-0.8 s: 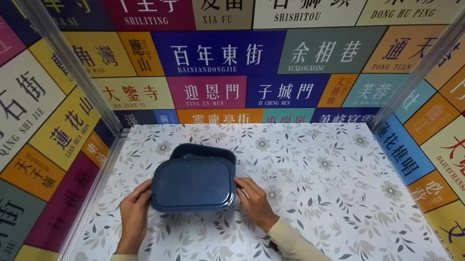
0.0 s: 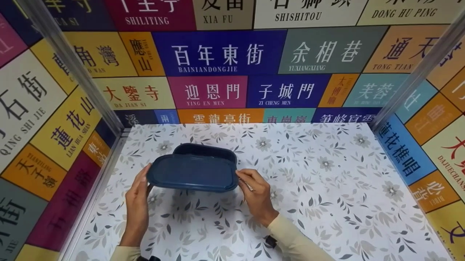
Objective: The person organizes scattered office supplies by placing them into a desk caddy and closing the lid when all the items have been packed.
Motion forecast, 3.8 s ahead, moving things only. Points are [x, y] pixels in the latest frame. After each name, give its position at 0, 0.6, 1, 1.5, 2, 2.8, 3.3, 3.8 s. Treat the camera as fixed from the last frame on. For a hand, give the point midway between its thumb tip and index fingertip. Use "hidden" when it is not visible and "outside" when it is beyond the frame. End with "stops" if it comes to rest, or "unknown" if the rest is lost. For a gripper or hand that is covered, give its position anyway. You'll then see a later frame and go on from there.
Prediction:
dark blue plastic lid: [193, 173] [196, 160] [197, 160] [200, 165] stops
left hand: [153, 166] [158, 161] [159, 159] [167, 161] [168, 162] [172, 161] stops

